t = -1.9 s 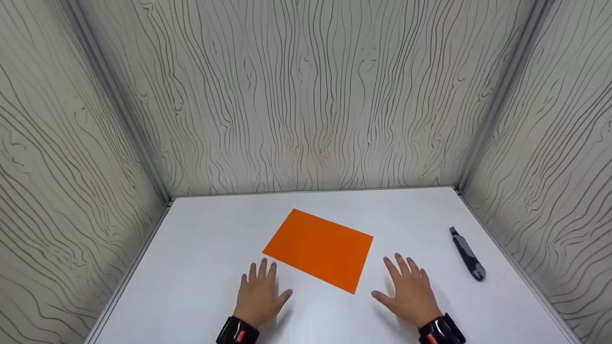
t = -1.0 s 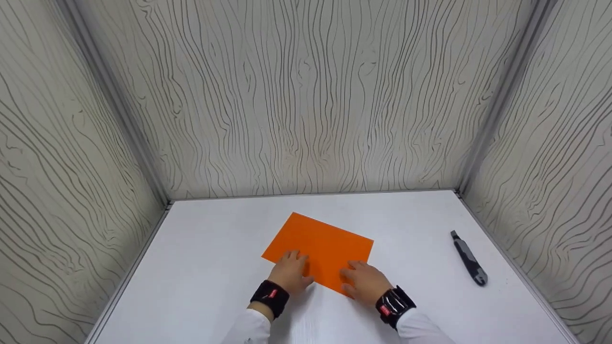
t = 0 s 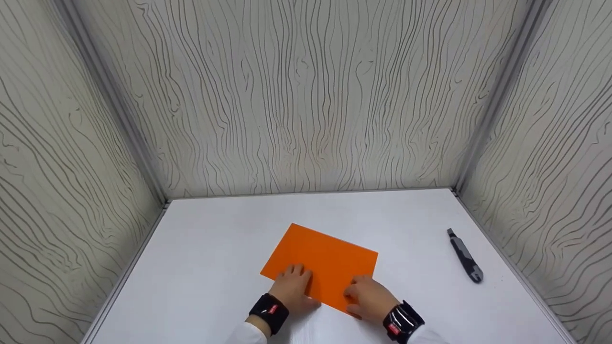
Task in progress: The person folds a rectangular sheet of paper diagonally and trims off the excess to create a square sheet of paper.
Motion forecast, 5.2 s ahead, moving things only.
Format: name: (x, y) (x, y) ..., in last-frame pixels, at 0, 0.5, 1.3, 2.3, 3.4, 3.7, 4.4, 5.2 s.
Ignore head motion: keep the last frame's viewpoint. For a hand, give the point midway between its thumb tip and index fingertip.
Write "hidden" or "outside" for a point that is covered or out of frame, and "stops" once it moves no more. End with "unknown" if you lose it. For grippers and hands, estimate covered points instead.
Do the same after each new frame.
orange sheet of paper: (320, 266) (323, 276) (326, 282) (328, 283) (328, 281) stops
left hand: (323, 297) (334, 311) (335, 317) (336, 317) (323, 307) (322, 306) (320, 308) (317, 307)
right hand: (352, 312) (355, 328) (355, 324) (352, 322) (351, 310) (353, 304) (365, 302) (371, 296)

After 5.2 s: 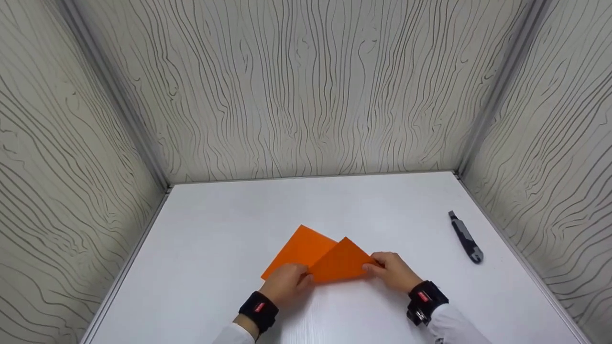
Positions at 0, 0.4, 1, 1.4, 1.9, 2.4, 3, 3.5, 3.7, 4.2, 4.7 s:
left hand: (319, 287) (324, 270) (341, 278) (343, 281) (340, 280) stops
right hand: (373, 277) (371, 273) (366, 270) (363, 263) (360, 266) (365, 276) (367, 279) (365, 281) (363, 284) (363, 288) (364, 290)

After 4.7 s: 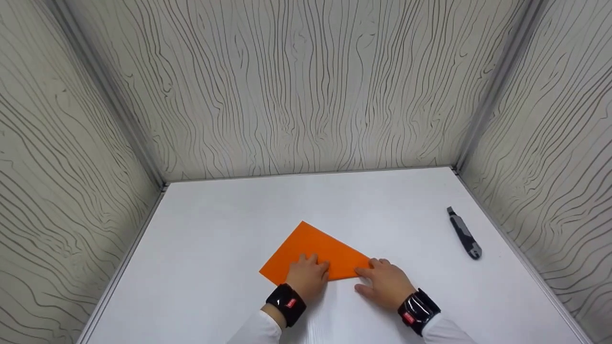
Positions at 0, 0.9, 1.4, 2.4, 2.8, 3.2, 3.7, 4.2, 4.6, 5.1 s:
left hand: (336, 277) (336, 278) (336, 279) (334, 291) (339, 296) (344, 297) stops
right hand: (362, 287) (357, 286) (352, 295) (351, 294) (351, 294) (352, 295) (356, 292) (364, 293) stops

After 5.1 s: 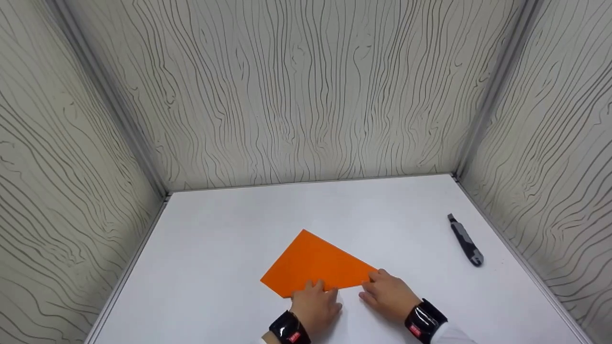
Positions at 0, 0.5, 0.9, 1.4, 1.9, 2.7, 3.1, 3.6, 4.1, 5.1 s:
left hand: (347, 309) (330, 308) (330, 309) (341, 310) (341, 310) (334, 289) (322, 293) (320, 291) (316, 291) (329, 296)
right hand: (369, 302) (368, 301) (372, 297) (376, 301) (372, 290) (365, 283) (371, 282) (379, 283) (378, 284) (361, 322)

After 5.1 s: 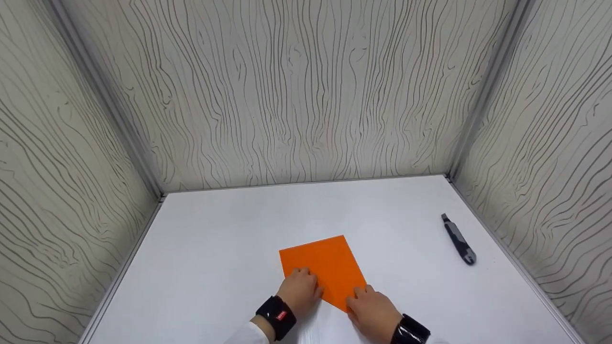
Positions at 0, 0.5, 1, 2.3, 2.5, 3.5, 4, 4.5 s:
orange sheet of paper: (327, 272) (331, 276) (334, 279) (336, 278) (336, 276) (337, 253) (338, 252) (342, 258)
left hand: (325, 296) (335, 297) (341, 302) (333, 296) (329, 290) (318, 254) stops
right hand: (356, 321) (355, 320) (349, 292) (353, 280) (356, 273) (363, 244) (368, 245) (365, 254)

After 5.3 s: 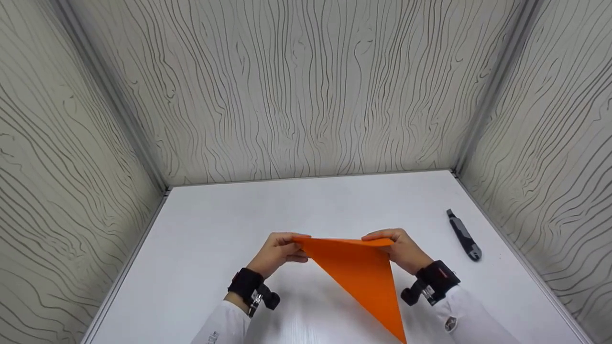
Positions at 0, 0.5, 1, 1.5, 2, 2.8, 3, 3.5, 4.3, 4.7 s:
orange sheet of paper: (353, 261) (352, 264) (351, 267) (354, 274) (352, 278) (349, 277) (348, 276) (346, 283) stops
left hand: (316, 251) (311, 255) (318, 257) (323, 273) (322, 276) (324, 274) (324, 272) (329, 276) stops
right hand: (373, 249) (376, 252) (377, 254) (377, 259) (375, 258) (368, 260) (367, 261) (369, 268) (353, 269) (358, 271)

